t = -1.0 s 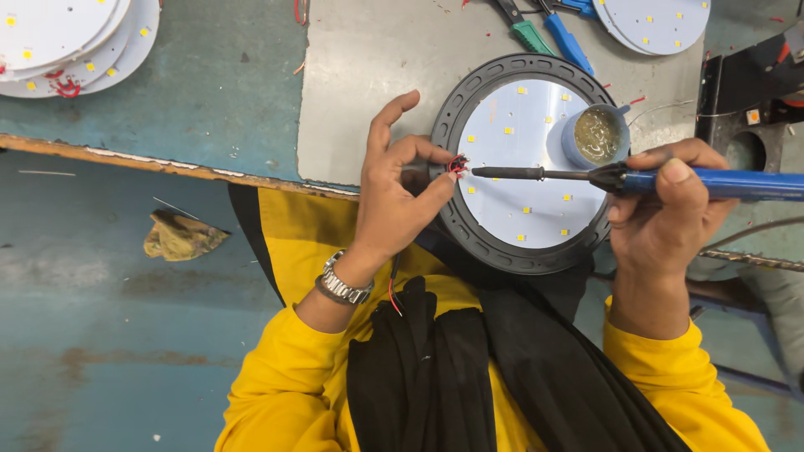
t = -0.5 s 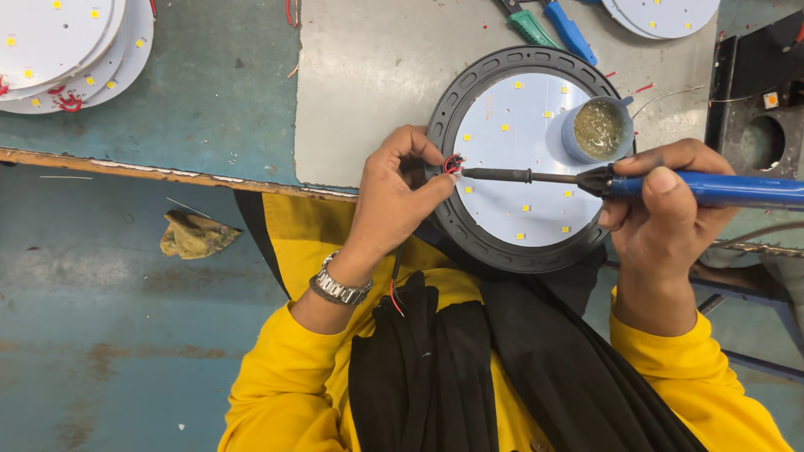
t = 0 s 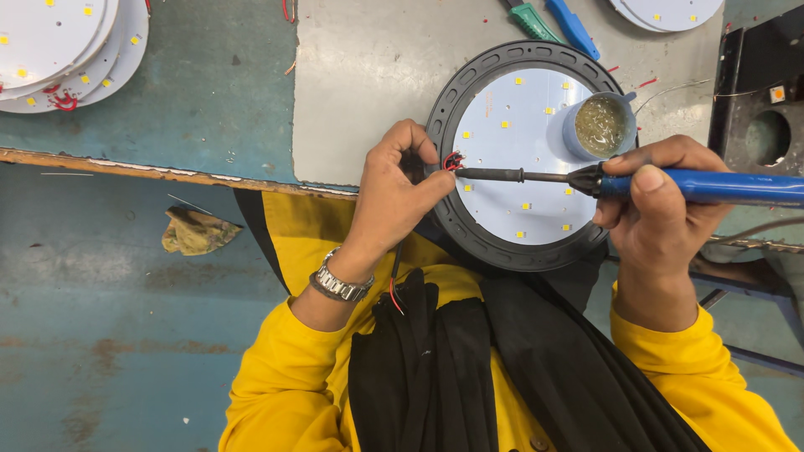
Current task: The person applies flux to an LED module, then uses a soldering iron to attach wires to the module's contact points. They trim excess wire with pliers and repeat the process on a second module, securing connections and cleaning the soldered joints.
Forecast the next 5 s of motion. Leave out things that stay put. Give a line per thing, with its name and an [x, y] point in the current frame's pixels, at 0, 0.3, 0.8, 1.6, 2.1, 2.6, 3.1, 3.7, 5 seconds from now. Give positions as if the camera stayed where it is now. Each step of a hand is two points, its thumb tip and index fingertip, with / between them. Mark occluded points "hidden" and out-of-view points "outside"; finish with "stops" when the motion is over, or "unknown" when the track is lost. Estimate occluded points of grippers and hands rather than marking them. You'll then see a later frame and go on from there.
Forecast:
blue-handled soldering iron: [618, 183] [613, 187] [627, 187] [731, 218] [704, 250] [643, 217] [632, 192] [621, 202] [654, 180]
left hand: [447, 177]/[426, 165] [449, 177]/[423, 167] [448, 177]/[421, 166] [443, 175]/[422, 167] [446, 172]/[419, 171] [445, 165]/[418, 171] [454, 162]/[429, 152] stops
right hand: [651, 172]/[628, 178] [640, 172]/[619, 182] [665, 175]/[644, 175] [772, 243]/[736, 227] [741, 266]/[711, 251] [672, 217]/[638, 204] [666, 187]/[636, 183] [638, 199]/[616, 196] [696, 173]/[680, 168]

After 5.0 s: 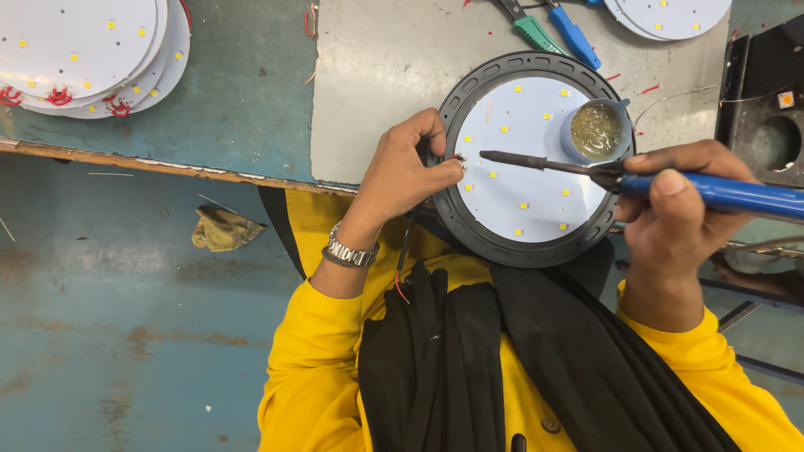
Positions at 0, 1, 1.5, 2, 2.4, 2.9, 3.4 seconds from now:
round LED lamp with black rim: [533, 159] [533, 159] [533, 159] [509, 182] [500, 168] [502, 193] [672, 317]
small blue cup of flux: [597, 132] [597, 132] [597, 132] [556, 167] [668, 205] [639, 192] [646, 191]
left hand: [458, 165]/[430, 155] [429, 170]/[409, 163] [436, 167]/[416, 164] [437, 142]/[442, 135] [449, 100]/[439, 132] [424, 133]/[439, 148] [642, 252]/[630, 241]
right hand: [675, 176]/[664, 171] outside unknown

